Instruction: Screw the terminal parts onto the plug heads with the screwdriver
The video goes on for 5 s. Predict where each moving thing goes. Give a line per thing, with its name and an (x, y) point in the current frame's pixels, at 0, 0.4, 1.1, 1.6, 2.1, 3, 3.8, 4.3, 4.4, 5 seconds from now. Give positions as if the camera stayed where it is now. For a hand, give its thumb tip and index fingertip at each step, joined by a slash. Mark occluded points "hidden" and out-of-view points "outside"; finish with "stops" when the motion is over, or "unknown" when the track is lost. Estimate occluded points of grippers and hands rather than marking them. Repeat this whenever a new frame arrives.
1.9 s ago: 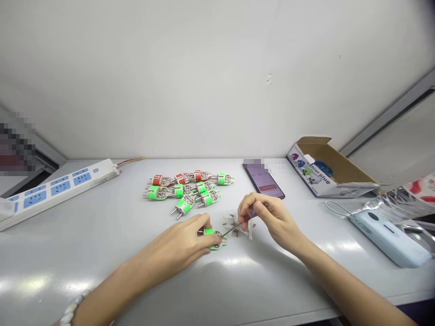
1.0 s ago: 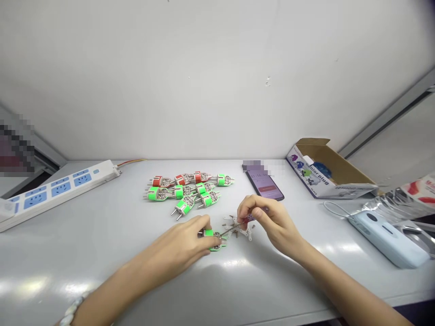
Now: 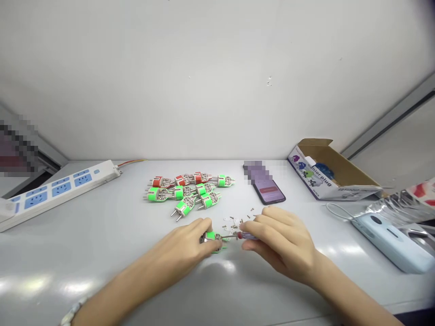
small screwdriver with red and purple handle: (241, 235) (243, 231) (244, 224) (243, 226) (242, 226) (244, 228) (244, 229) (242, 234) stops
right hand: (247, 241)/(241, 236) (248, 232)/(248, 230) (254, 216)/(245, 218) (252, 222)/(247, 226) (251, 222)/(246, 228) (251, 223)/(246, 226) (246, 227)/(259, 235) (245, 231)/(254, 243) (241, 235)/(255, 244) (249, 233)/(248, 243)

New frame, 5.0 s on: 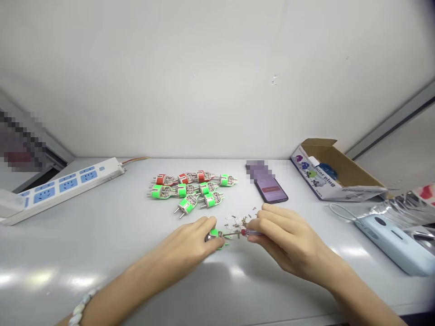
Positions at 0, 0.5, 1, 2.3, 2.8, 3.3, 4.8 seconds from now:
small screwdriver with red and purple handle: (244, 232) (245, 226) (248, 211) (247, 220) (248, 224) (249, 227) (246, 229)
right hand: (252, 231)/(251, 241) (249, 224)/(253, 231) (251, 204)/(254, 212) (253, 211)/(256, 221) (253, 220)/(252, 225) (254, 225)/(252, 229) (252, 223)/(259, 233)

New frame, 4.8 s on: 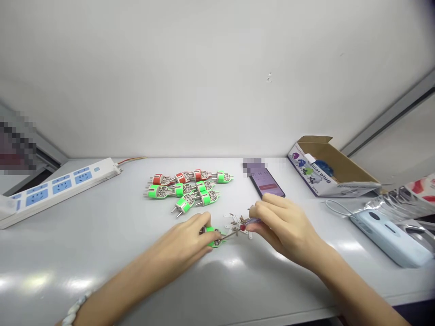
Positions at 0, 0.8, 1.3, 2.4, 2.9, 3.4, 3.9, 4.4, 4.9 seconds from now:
small screwdriver with red and purple handle: (243, 227) (239, 229) (240, 230) (240, 230) (240, 232) (238, 237) (240, 229) (252, 210) (253, 209)
green plug head: (213, 236) (211, 235) (211, 235) (211, 236) (211, 236) (211, 236) (211, 235) (150, 198) (162, 207)
left hand: (208, 243)/(217, 241) (207, 239)/(216, 240) (206, 240)/(216, 240) (206, 238)/(213, 240) (207, 238)/(216, 241) (208, 238)/(216, 240) (206, 241)/(217, 241) (153, 203)/(157, 193) (159, 196)/(160, 195)
right hand: (248, 221)/(256, 230) (251, 224)/(244, 230) (248, 226)/(244, 232) (250, 224)/(243, 232) (245, 231)/(248, 235) (246, 237)/(246, 245) (244, 224)/(248, 232) (263, 200)/(263, 214) (261, 200)/(263, 213)

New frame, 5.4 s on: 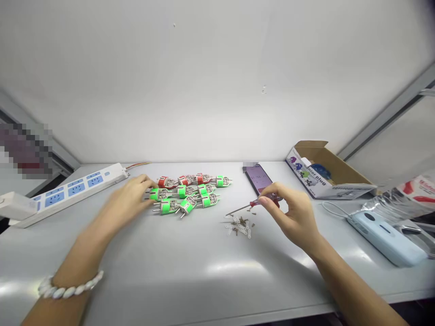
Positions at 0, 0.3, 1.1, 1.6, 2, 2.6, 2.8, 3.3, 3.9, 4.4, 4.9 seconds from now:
small screwdriver with red and purple handle: (253, 204) (254, 197) (255, 191) (258, 197) (261, 201) (246, 227) (242, 241) (237, 249) (237, 242) (239, 243) (238, 246)
green plug head: (157, 194) (139, 184) (212, 236) stops
left hand: (153, 197)/(155, 193) (141, 189)/(138, 183) (205, 243)/(211, 238) (207, 244)/(210, 242) (207, 245)/(209, 243) (204, 245)/(209, 240) (205, 244)/(209, 239) (203, 243)/(208, 241) (205, 243)/(210, 240) (205, 244)/(212, 240) (204, 244)/(216, 242)
right hand: (259, 196)/(261, 207) (261, 191)/(261, 198) (261, 194)/(252, 195) (235, 210)/(236, 222) (231, 212)/(232, 222) (235, 225)/(231, 233) (232, 231)/(227, 244) (230, 235)/(220, 240) (226, 233)/(222, 242) (225, 236)/(221, 235) (226, 234)/(222, 237)

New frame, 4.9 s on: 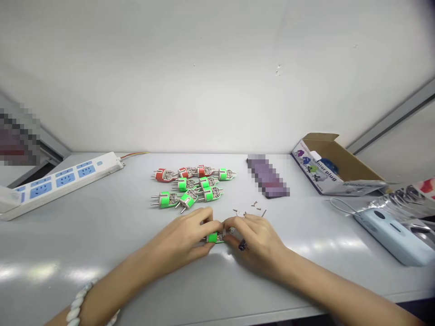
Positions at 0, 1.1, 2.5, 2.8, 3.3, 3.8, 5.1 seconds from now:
small screwdriver with red and purple handle: (243, 244) (246, 229) (251, 209) (249, 210) (250, 212) (250, 216) (248, 222)
left hand: (206, 241)/(219, 239) (203, 237)/(221, 239) (203, 237)/(220, 239) (203, 237)/(221, 239) (203, 238)/(220, 238) (203, 236)/(221, 238) (206, 231)/(219, 238)
right hand: (230, 230)/(226, 234) (235, 224)/(231, 217) (260, 195)/(254, 207) (259, 198)/(252, 210) (258, 200)/(253, 213) (256, 209)/(251, 219) (254, 223)/(251, 220)

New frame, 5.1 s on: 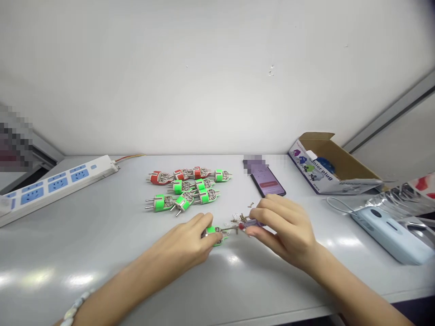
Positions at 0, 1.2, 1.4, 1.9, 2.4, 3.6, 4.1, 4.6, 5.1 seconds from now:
right hand: (247, 226)/(245, 223) (246, 229)/(248, 228) (250, 223)/(244, 227) (251, 215)/(245, 224) (248, 223)/(247, 229) (245, 226)/(254, 229) (242, 228)/(253, 234) (249, 224)/(252, 232) (250, 223)/(243, 228)

